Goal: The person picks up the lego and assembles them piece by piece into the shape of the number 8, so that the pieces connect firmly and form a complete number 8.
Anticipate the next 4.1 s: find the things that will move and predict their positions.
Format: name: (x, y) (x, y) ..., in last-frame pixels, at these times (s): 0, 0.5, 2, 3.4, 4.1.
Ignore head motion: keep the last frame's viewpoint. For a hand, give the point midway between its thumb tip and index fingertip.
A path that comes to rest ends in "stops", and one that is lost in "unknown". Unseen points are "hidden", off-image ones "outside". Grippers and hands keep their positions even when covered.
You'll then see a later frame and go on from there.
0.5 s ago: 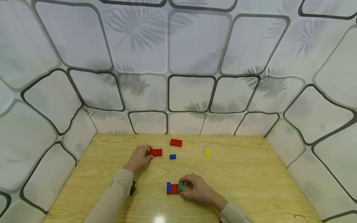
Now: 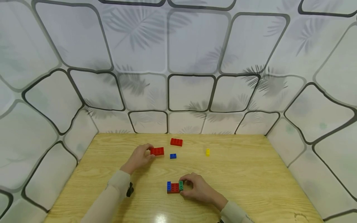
red lego brick: (157, 151) (160, 153) (170, 171) (174, 182) (175, 183)
left hand: (154, 152) (157, 154) (167, 172) (172, 183) (173, 184)

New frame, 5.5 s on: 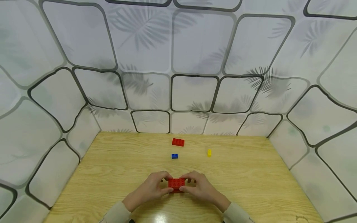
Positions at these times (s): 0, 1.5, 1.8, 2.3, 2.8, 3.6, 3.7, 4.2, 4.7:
right hand: (179, 183) (182, 179) (187, 172) (197, 163) (205, 157) (208, 152) stops

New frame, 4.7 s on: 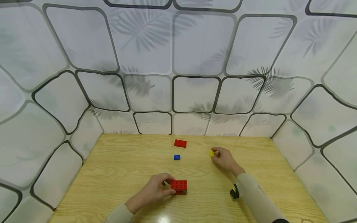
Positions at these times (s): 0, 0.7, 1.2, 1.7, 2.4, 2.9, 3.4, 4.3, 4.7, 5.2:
small yellow lego brick: (212, 153) (209, 154) (206, 157) (200, 163) (192, 170) (189, 175) (186, 179) (186, 182) stops
right hand: (212, 153) (208, 154) (205, 157) (198, 163) (190, 171) (188, 175) (185, 180) (183, 182) stops

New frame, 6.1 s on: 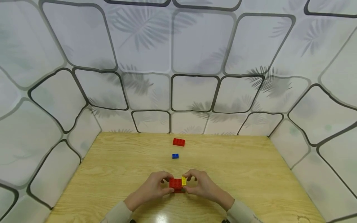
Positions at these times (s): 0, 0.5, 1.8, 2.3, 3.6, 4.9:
small blue lego brick: (175, 156) (175, 156) (175, 156) (176, 157) (175, 157) (172, 164)
left hand: (175, 185) (173, 177) (175, 155) (175, 156) (176, 158) (173, 165)

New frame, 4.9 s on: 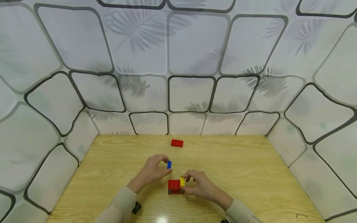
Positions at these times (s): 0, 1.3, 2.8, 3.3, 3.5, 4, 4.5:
small blue lego brick: (170, 165) (169, 177) (170, 179) stops
left hand: (171, 166) (171, 178) (173, 181) stops

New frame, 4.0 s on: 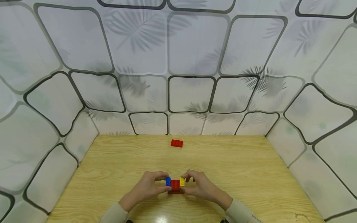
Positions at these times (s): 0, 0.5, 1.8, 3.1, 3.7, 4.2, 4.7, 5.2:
right hand: (181, 184) (181, 184) (181, 184) (186, 160) (183, 149) (182, 145) stops

